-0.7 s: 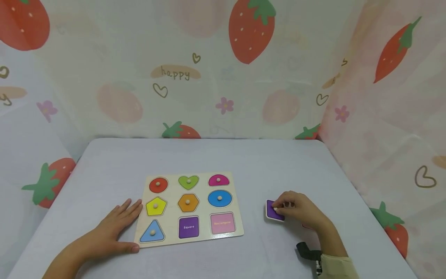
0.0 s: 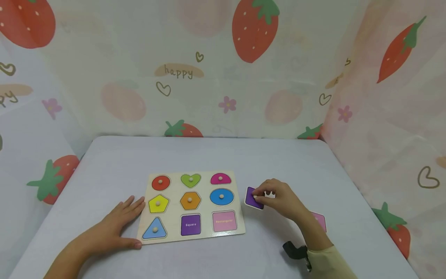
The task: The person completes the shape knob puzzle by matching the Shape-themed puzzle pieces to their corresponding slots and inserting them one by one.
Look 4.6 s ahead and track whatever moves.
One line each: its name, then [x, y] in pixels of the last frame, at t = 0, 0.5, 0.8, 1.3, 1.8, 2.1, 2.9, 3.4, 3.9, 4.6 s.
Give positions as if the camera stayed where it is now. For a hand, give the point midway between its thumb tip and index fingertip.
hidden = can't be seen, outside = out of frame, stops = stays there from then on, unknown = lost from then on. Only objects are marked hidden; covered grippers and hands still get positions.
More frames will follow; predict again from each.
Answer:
purple square puzzle piece: [255, 198] [231, 203] [219, 206] [202, 210] [195, 217] [192, 220] [190, 224] stops
right hand: [249, 193] [226, 198] [215, 201] [199, 204] [192, 211] [189, 214] [187, 218] [187, 218] [188, 218] [203, 206]

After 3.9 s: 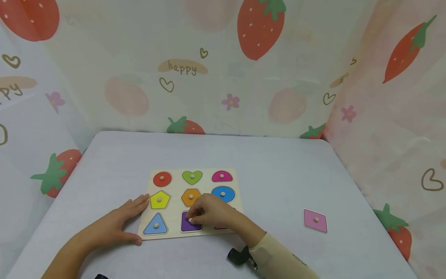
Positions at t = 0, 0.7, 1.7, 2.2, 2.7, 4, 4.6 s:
right hand: [189, 215] [204, 203] [260, 192] [283, 196] [300, 201] [304, 213] [303, 212]

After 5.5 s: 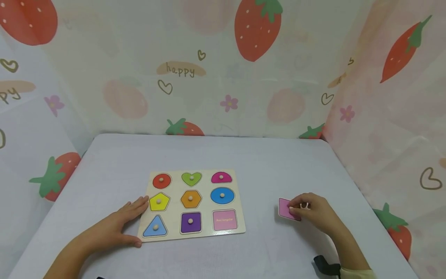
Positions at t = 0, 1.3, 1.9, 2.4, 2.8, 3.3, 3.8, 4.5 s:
pink rectangular puzzle piece: [290, 210] [252, 207] [235, 210] [227, 217] [224, 218] stops
right hand: [282, 204] [245, 201] [230, 205] [222, 209] stops

